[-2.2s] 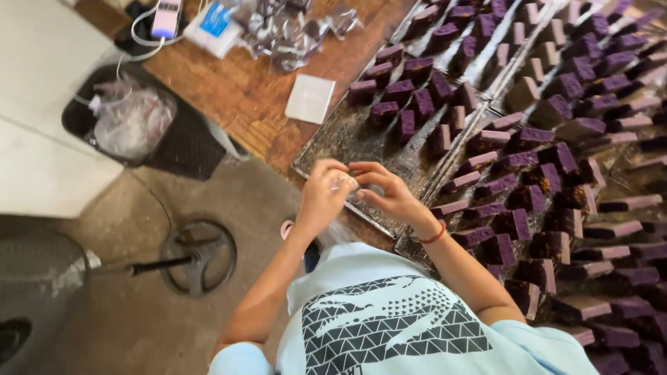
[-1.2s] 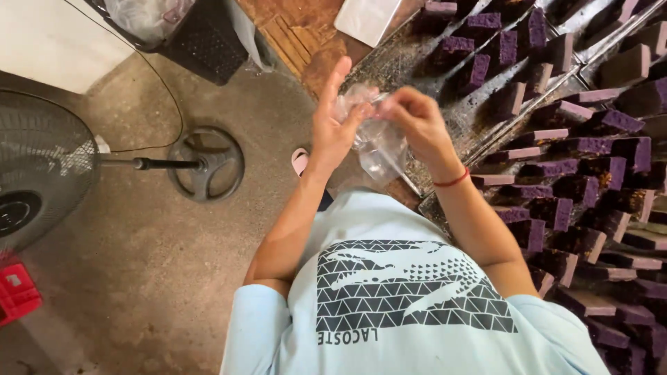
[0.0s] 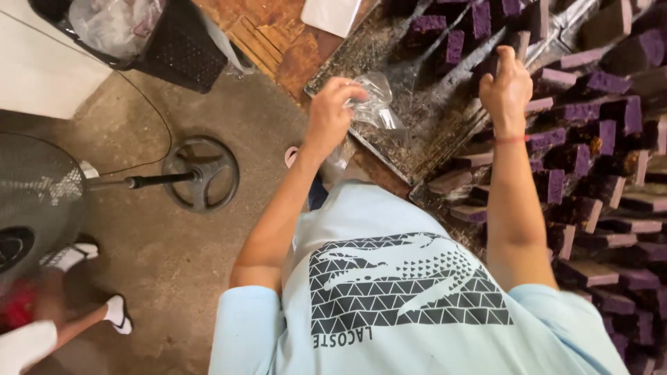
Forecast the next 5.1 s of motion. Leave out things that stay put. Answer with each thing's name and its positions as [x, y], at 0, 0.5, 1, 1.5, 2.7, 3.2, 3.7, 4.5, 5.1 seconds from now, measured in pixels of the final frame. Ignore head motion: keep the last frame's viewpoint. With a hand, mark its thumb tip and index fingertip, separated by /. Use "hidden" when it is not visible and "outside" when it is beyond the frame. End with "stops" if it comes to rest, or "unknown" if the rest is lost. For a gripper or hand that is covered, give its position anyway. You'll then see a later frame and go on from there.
clear plastic bag: [373, 101] [388, 87] [384, 96] [383, 57] [360, 124] [369, 117] [351, 120] [351, 132] outside
purple cake slice: [490, 71] [382, 104] [377, 106] [382, 57] hidden [368, 124] [351, 125] hidden hidden
clear plastic bag: [337, 159] [356, 167] [348, 162] [352, 137] [331, 164] [332, 164] [333, 164] [332, 147] [331, 133]
left hand: [344, 108]/[359, 93] [371, 112]/[377, 70] [373, 115]/[373, 82] [359, 98]/[361, 91] [362, 110]/[371, 112] [364, 103]/[358, 101] [328, 99]/[331, 98] [338, 134]/[339, 133] [309, 114]/[294, 84]
right hand: [490, 73]/[502, 45] [385, 115]/[382, 93] [402, 108]/[415, 104] [410, 96]/[407, 95] [376, 112]/[370, 115] [377, 106]/[369, 103] [383, 118]/[380, 125] [344, 145]/[346, 149] [345, 41]/[337, 25]

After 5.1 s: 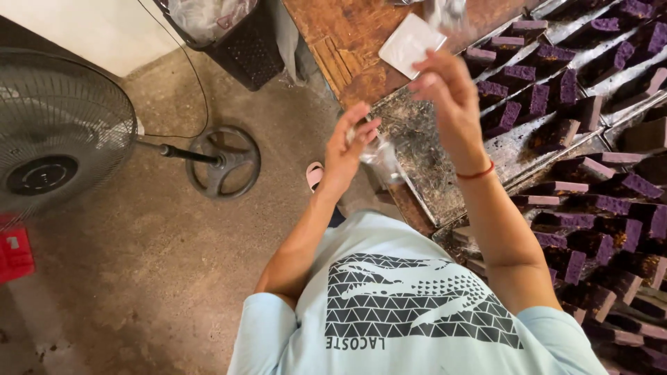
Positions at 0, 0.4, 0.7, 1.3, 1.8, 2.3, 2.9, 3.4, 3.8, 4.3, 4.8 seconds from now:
clear plastic bag: [379, 156] [404, 134] [413, 137] [450, 118] [437, 147] [433, 134] [437, 138] [440, 142] [472, 113] [424, 183] [423, 158]
purple cake slice: [561, 133] [561, 133] [561, 133] [561, 133] [561, 133] [556, 128] [443, 145] [444, 144] [479, 118] [430, 189] hidden
left hand: [366, 134]/[361, 104] [381, 126]/[374, 88] [393, 122]/[391, 124] [409, 123]/[404, 105] [425, 139]/[433, 136] [408, 134]/[419, 119] [425, 150]/[449, 114] [426, 142]/[433, 124] [426, 132]/[430, 132] [424, 162]/[426, 166] [425, 153]/[426, 149]
right hand: [429, 80]/[426, 65] [425, 123]/[424, 128] [439, 119]/[452, 111] [463, 120]/[463, 127] [453, 146]/[455, 152] [555, 129]/[575, 110] [434, 148]/[443, 130] [460, 155]/[455, 153] [484, 150]/[480, 148] [439, 158]/[435, 152] [428, 160]/[427, 152]

